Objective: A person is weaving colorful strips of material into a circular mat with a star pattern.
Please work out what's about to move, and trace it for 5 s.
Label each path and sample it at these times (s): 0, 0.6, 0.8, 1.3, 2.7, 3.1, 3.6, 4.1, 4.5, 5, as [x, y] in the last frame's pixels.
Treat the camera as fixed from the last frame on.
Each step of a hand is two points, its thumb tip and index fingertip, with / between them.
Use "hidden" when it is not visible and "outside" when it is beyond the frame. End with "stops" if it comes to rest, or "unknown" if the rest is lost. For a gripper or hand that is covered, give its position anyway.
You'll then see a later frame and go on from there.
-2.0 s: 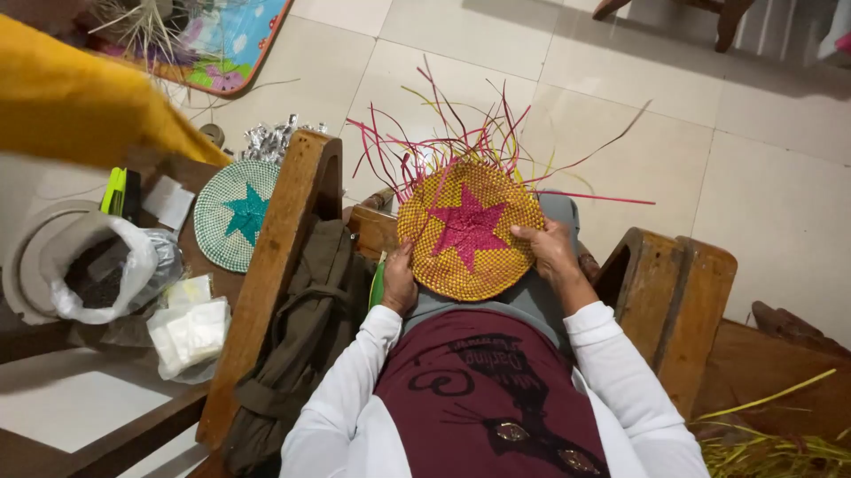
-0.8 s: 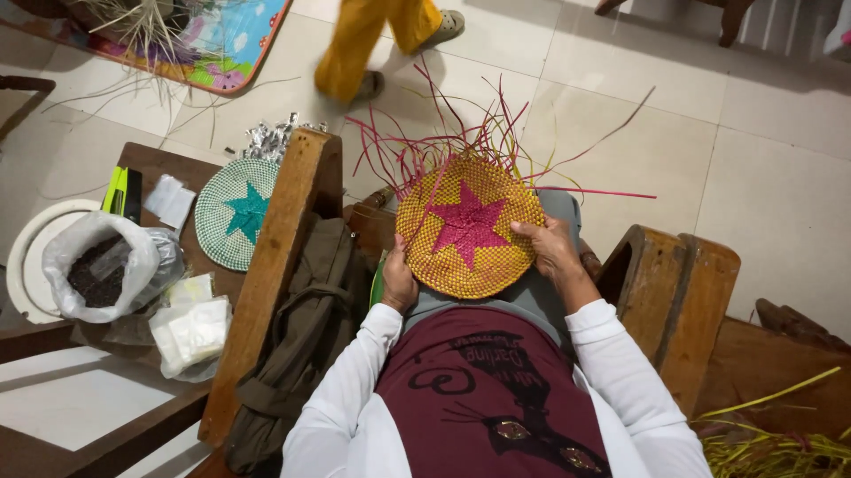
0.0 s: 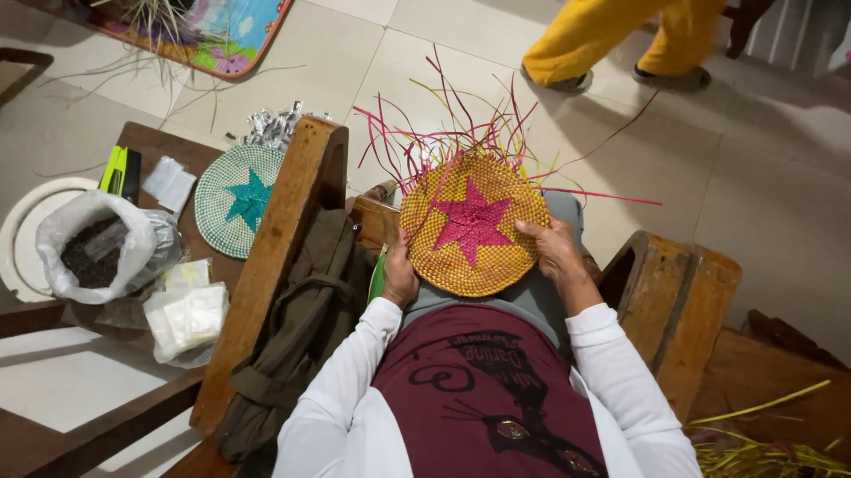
yellow woven mat with pink star and loose strips: [475, 223] [589, 149] [539, 154] [448, 204] [474, 210] [469, 210] [469, 206] stops
left hand: [409, 242]/[411, 225] [427, 236]/[437, 235] [468, 266]/[454, 231] [451, 246]/[454, 244] [460, 231]/[457, 230] [448, 213]/[438, 203] [448, 204]/[445, 199] [441, 197]/[437, 196] stops
right hand: [511, 222]/[519, 211] [619, 202]/[638, 200] [545, 230]/[540, 223] [436, 292]/[435, 254] [470, 240]/[461, 220] [456, 213]/[438, 206] [463, 217]/[445, 199] [464, 225]/[445, 204] stops

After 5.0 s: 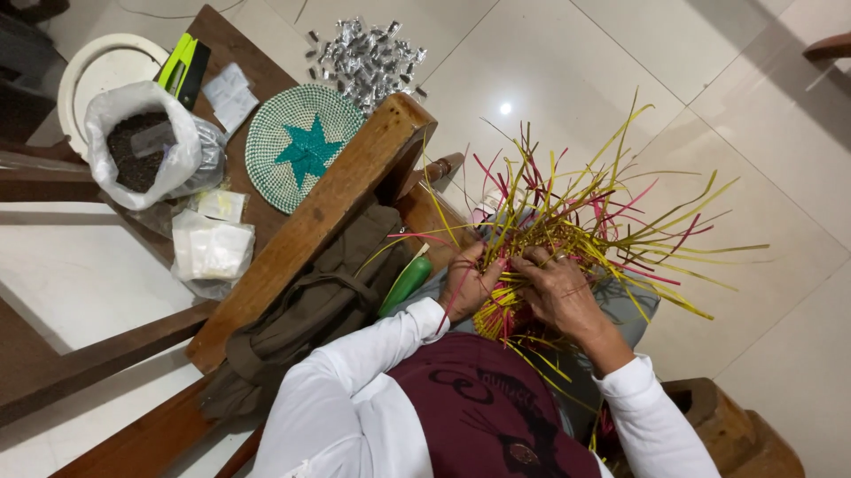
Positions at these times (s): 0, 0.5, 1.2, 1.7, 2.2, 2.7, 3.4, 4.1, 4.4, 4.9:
yellow woven mat with pink star and loose strips: [535, 271] [535, 272] [523, 279] stops
left hand: [507, 257]/[504, 250] [506, 259]/[500, 252] [478, 287]/[479, 256] [482, 280]/[488, 273] [464, 273]/[471, 275] [467, 274]/[474, 277] [466, 267]/[475, 270] [465, 272]/[471, 272] [466, 273]/[471, 275] [471, 277]/[476, 279]
right hand: [521, 293]/[509, 262] [522, 292]/[509, 261] [531, 289]/[527, 301] [487, 293]/[495, 278] [478, 307]/[477, 295] [474, 286]/[468, 280] [473, 255]/[478, 250] [460, 304]/[471, 301] [471, 286]/[473, 273] [470, 314]/[478, 310]

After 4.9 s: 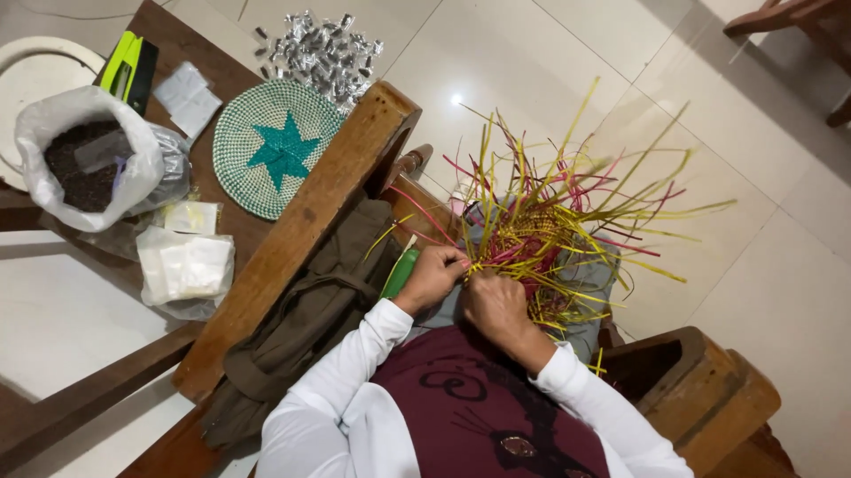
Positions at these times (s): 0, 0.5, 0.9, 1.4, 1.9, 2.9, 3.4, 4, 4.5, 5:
right hand: [470, 297]/[478, 292] [475, 284]/[477, 288] [475, 288]/[481, 283] [469, 283]/[477, 283] [470, 282]/[474, 264] [467, 267]/[473, 263] [471, 256]/[475, 259] [479, 251]/[481, 249] [480, 254]/[476, 249] [484, 268]/[479, 249]

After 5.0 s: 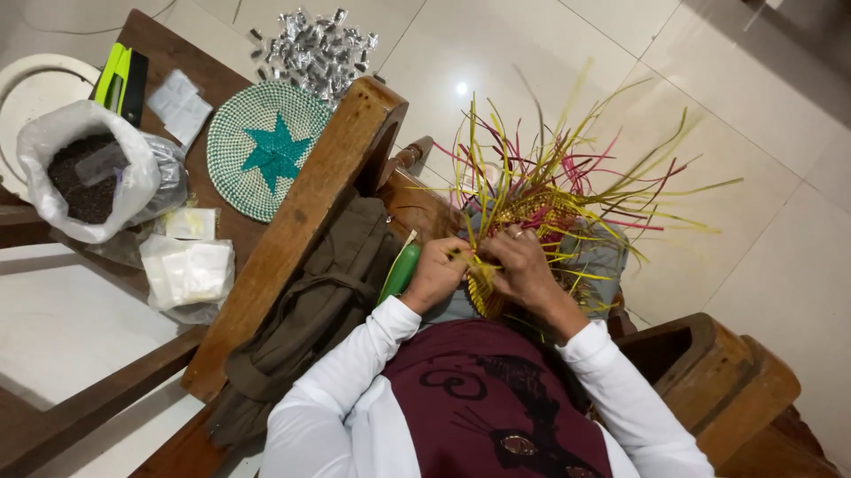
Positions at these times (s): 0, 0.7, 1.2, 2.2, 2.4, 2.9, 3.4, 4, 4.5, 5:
right hand: [482, 268]/[475, 249] [486, 251]/[483, 251] [480, 254]/[479, 244] [488, 269]/[487, 269] [483, 238]/[479, 243] [480, 259]/[474, 255] [479, 253]/[474, 237] [473, 268]/[467, 267] [482, 236]/[483, 238] [455, 262]/[468, 250]

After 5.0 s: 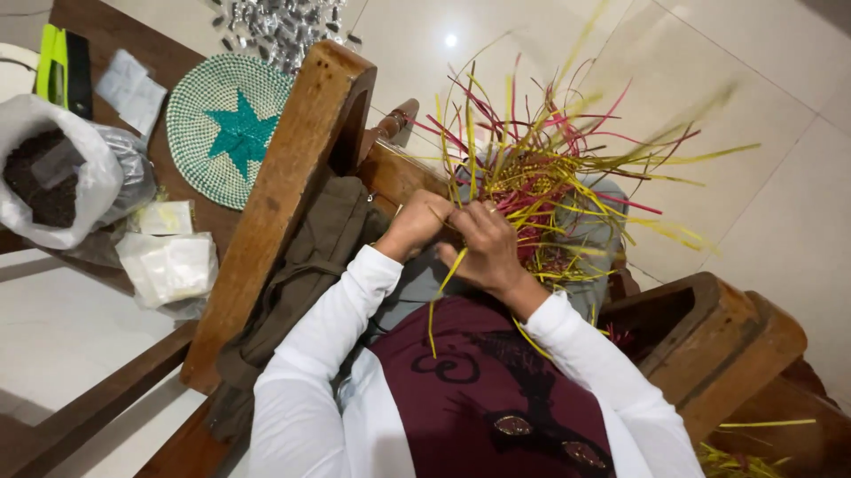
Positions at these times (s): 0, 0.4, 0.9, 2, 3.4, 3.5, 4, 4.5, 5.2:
left hand: [454, 210]/[457, 221] [450, 223]/[450, 228] [462, 206]/[467, 215] [462, 215]/[468, 216] [454, 218]/[459, 213] [460, 217]/[461, 210] [460, 208]/[467, 207] [462, 216]/[466, 210] [468, 210]/[467, 214]
right hand: [441, 238]/[453, 224] [451, 236]/[459, 232] [482, 205]/[492, 214] [488, 220]/[479, 216] [468, 232]/[463, 226] [465, 218]/[465, 206] [466, 234]/[476, 229] [469, 193]/[464, 200] [468, 234]/[457, 229]

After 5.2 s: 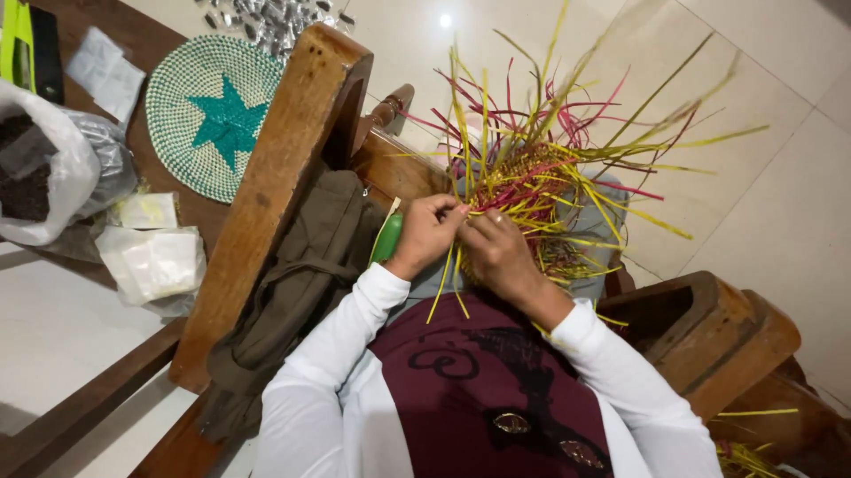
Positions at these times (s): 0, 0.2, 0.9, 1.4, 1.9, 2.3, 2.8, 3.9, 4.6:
left hand: [465, 207]/[465, 211] [463, 210]/[460, 220] [457, 216]/[462, 219] [467, 208]/[467, 203] [465, 213]/[477, 208] [462, 211]/[451, 216] [445, 223]/[447, 227] [459, 227]/[461, 228] [458, 223]/[458, 226]
right hand: [466, 233]/[455, 227] [479, 244]/[486, 236] [471, 193]/[464, 191] [475, 237]/[470, 243] [472, 216]/[468, 205] [430, 262]/[424, 253] [482, 259]/[470, 236] [497, 194]/[528, 183] [483, 157]/[489, 116]

